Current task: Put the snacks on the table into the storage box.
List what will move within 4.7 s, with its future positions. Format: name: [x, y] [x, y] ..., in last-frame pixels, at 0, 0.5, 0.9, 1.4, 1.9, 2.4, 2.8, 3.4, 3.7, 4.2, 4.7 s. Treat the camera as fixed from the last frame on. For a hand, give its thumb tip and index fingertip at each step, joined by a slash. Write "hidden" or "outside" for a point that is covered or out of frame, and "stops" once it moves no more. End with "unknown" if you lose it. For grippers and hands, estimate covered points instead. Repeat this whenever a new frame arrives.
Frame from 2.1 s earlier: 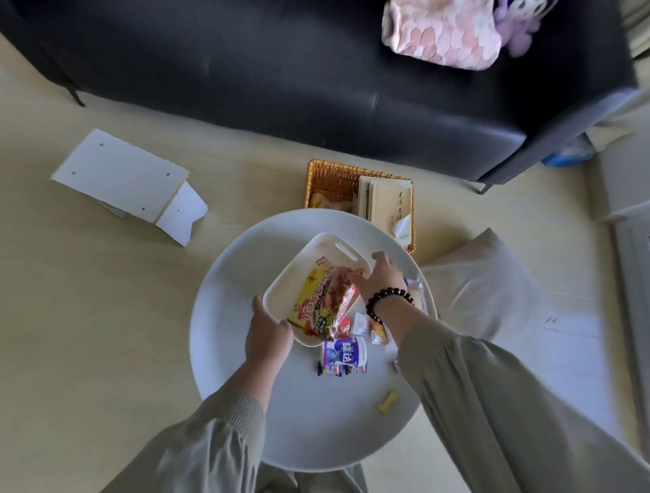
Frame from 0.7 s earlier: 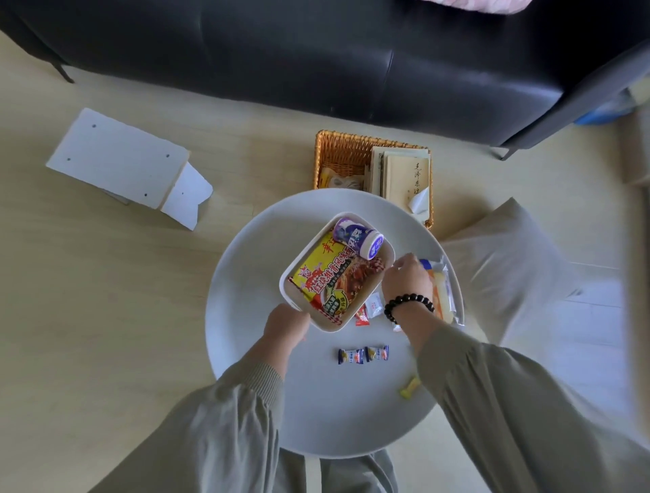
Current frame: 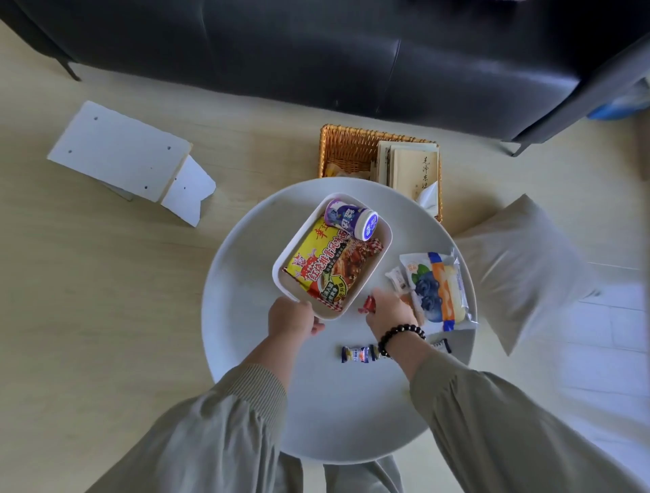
white storage box: [332, 256] [339, 262] [351, 261] [351, 261] [347, 274] [344, 274] [346, 276] [370, 287] [368, 288] [368, 288] [354, 288]
small red snack packet: [369, 305] [325, 280] [325, 280] [325, 280] [325, 280] [325, 280] hidden hidden hidden hidden hidden
small clear-wrapped snack: [397, 280] [398, 275] [384, 290] [357, 317] stops
pair of blue wrapped candies: [360, 354] [360, 354] [360, 354] [360, 354] [360, 354] [351, 358] [407, 316] [380, 304] stops
dark and white wrapped candy: [441, 347] [441, 347] [441, 347] [441, 347] [441, 347] [441, 347] [441, 347] [432, 347] [424, 340] [410, 324] hidden
yellow wrapped candy: [421, 392] [421, 392] [421, 392] [421, 392] [421, 392] [421, 392] [421, 392] [421, 392] [415, 363] [405, 317] [347, 306]
left hand: [298, 309]/[302, 307] [313, 323]/[317, 311] [331, 316]/[331, 325] [302, 296]/[309, 273] [313, 317]/[315, 288] [301, 322]/[308, 290] [316, 323]/[314, 295] [332, 332]/[332, 301] [332, 333]/[331, 301] [342, 330]/[335, 299] [327, 325]/[325, 297]
right hand: [379, 308]/[375, 300] [405, 276]/[407, 267] [390, 285]/[391, 275] [408, 308]/[413, 301] [397, 283]/[397, 270] [366, 397]/[360, 358] [408, 324]/[410, 320] [433, 344]/[439, 334] [407, 386]/[413, 369] [397, 322]/[403, 308] [412, 299]/[450, 301]

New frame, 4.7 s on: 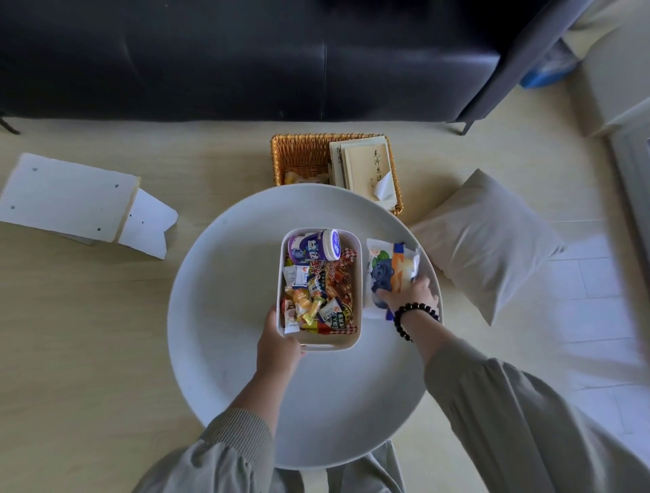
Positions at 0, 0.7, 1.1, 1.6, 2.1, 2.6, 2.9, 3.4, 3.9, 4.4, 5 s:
white storage box: [319, 290] [318, 288] [319, 287] [319, 284] [319, 284] [319, 284] [319, 284] [319, 284] [319, 284] [310, 276] [276, 268]
blueberry cake packet: [391, 275] [365, 269] [324, 300] [325, 298] [323, 295] [319, 298] [318, 297] [319, 298] [317, 298] [235, 312] [235, 312]
blue and white wrapped candy: hidden hidden [402, 252] [402, 252] [399, 251] [388, 282] [365, 272] [350, 295] [350, 295] hidden hidden
blue and white wrapped candy: hidden hidden hidden [386, 263] [343, 243] stops
small red sachet: hidden [411, 272] [411, 272] [411, 272] [411, 272] [411, 272] [411, 272] [377, 269] [351, 267] [339, 273] [339, 273]
left hand: [296, 332]/[291, 304] [312, 324]/[298, 302] [307, 323]/[298, 303] [344, 333]/[338, 288] [344, 321]/[339, 278] [340, 322]/[332, 282] [337, 321]/[328, 282] [337, 323]/[330, 283] [331, 320]/[324, 282] [260, 290]/[269, 286] [211, 248]/[219, 266]
right hand: [376, 290]/[414, 284] [357, 284]/[377, 292] [367, 284]/[375, 283] [387, 268]/[390, 270] [409, 272]/[411, 237] [401, 295]/[391, 281] [358, 276]/[359, 261] [383, 311]/[384, 312] [352, 270]/[354, 252] [335, 302]/[332, 305] [327, 232]/[323, 228]

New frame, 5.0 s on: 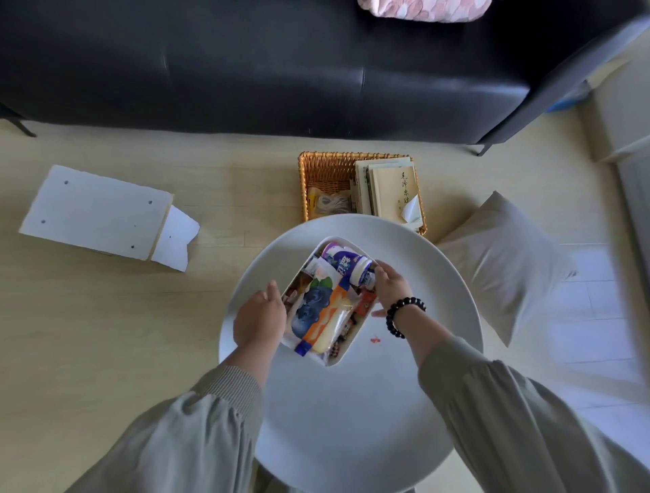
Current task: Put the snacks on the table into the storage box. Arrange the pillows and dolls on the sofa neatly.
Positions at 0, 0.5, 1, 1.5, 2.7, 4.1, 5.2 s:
white storage box: [328, 302] [305, 335] [284, 323] [284, 323] [284, 323] [284, 323] hidden
beige pillow: [502, 263] [502, 263] [502, 263] [502, 263] [501, 265] outside outside
red plush dog: hidden hidden hidden [544, 282] [412, 273] [579, 171] outside
left hand: [266, 281]/[267, 296] [263, 304]/[262, 333] [365, 290]/[354, 253] [585, 262]/[568, 233] [434, 253]/[422, 240] [621, 154]/[609, 108] outside
right hand: [378, 267]/[371, 261] [350, 292]/[338, 298] [431, 289]/[445, 274] [636, 284]/[639, 268] [486, 257]/[468, 222] outside outside

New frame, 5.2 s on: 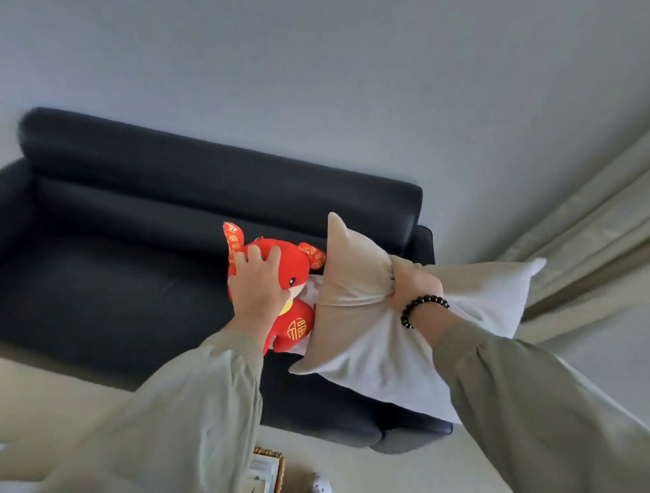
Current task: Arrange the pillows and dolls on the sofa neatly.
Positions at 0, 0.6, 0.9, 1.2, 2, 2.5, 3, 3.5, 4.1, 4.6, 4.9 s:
beige pillow: [406, 323] [381, 245] [323, 226] [250, 216] [213, 239] [213, 238] stops
red plush dog: [274, 293] [258, 237] [204, 220] [139, 202] [125, 224] stops
left hand: [294, 284]/[273, 249] [266, 231]/[256, 203] [210, 216]/[202, 189] [145, 197]/[137, 174] [119, 227]/[120, 208] [132, 224]/[127, 198] [147, 236]/[147, 213] [171, 288]/[166, 270] [36, 338]/[26, 329] outside outside
right hand: [396, 285]/[389, 265] [369, 210]/[364, 198] [298, 194]/[298, 180] [214, 180]/[218, 167] [176, 210]/[179, 193] [165, 215]/[181, 189] [174, 234]/[184, 210] [192, 274]/[195, 250] [64, 326]/[65, 305] outside outside

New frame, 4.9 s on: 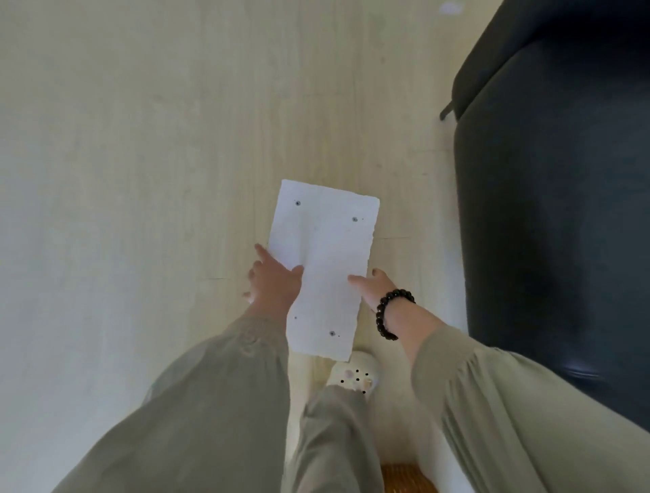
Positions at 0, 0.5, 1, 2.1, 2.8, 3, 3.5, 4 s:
small white stool: [320, 268] [396, 312] [599, 468] hidden hidden hidden outside outside
left hand: [299, 265]/[252, 245] [354, 276]/[353, 309] unknown
right hand: [350, 275]/[372, 272] [484, 308]/[468, 331] outside unknown

